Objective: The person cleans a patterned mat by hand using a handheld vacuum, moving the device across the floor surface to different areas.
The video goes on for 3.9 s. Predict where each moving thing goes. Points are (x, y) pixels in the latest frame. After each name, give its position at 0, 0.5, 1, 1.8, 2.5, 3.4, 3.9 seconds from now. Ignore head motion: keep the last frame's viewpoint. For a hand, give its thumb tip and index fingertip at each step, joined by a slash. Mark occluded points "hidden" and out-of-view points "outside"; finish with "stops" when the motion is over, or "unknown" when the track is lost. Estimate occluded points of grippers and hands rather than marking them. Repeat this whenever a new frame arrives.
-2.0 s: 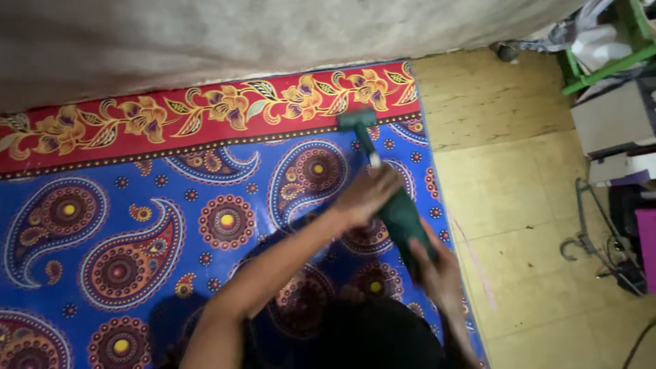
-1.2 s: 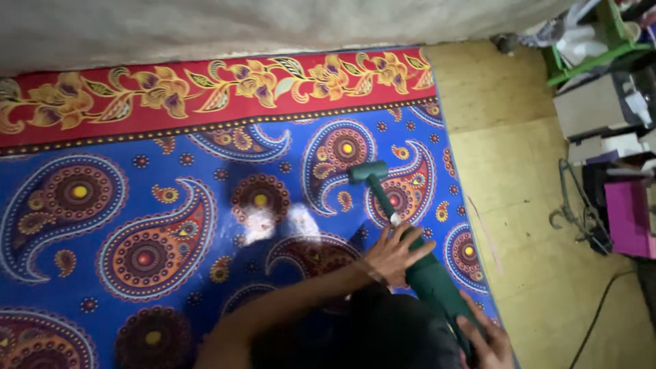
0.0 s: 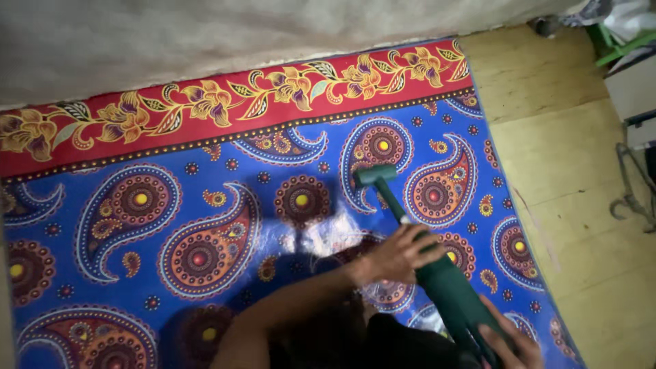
dark green handheld vacuum: (437, 275) (389, 158) (424, 271) (372, 211) (352, 209) (359, 333) (315, 202)
left hand: (428, 281)/(444, 250) (363, 163)/(387, 129) (411, 260)/(426, 246) (362, 210)/(372, 186) (338, 206)/(353, 178) (356, 315)/(359, 301) (302, 192)/(318, 167)
right hand: (482, 328)/(482, 299) (411, 185)/(414, 162) (454, 315)/(452, 281) (401, 250)/(401, 220) (387, 245)/(384, 218) outside/(405, 347) (332, 240)/(338, 213)

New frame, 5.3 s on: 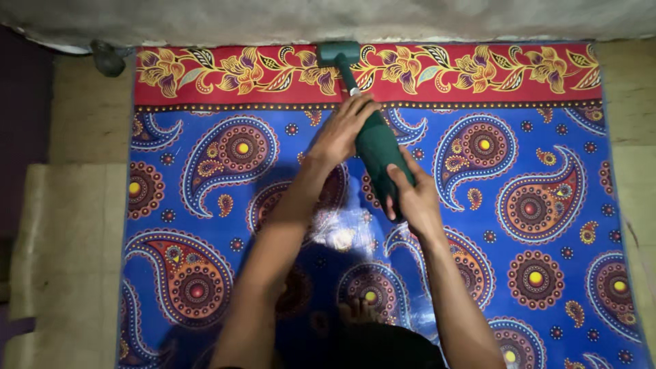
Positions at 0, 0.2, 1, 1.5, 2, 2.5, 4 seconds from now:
dark green handheld vacuum: (375, 140) (388, 166) (363, 149) (377, 241) (320, 195) (339, 224) (320, 221)
left hand: (365, 140)/(378, 105) (368, 162)/(387, 132) (350, 137)/(366, 115) (373, 248)/(370, 208) (312, 195)/(320, 163) (325, 222)/(339, 188) (306, 231)/(317, 189)
right hand: (391, 168)/(400, 144) (409, 206)/(415, 178) (388, 185)/(389, 160) (414, 294)/(414, 256) (341, 241)/(349, 209) (361, 267)/(367, 236) (347, 266)/(351, 236)

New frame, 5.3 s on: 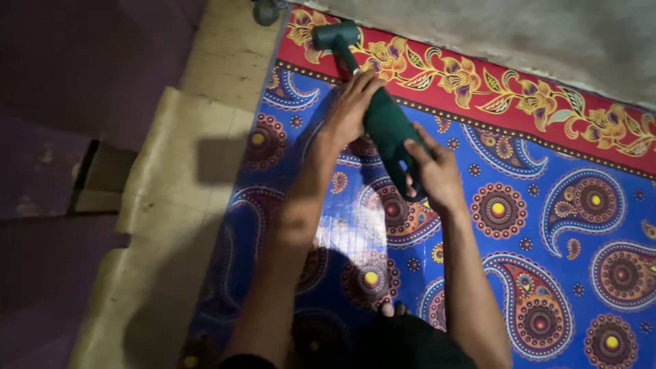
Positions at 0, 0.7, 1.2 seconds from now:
dark green handheld vacuum: (382, 116) (393, 201) (358, 114)
left hand: (360, 115)/(382, 85) (365, 203)/(386, 167) (342, 120)/(354, 78)
right hand: (407, 146)/(411, 124) (432, 245)/(431, 217) (386, 143)/(389, 119)

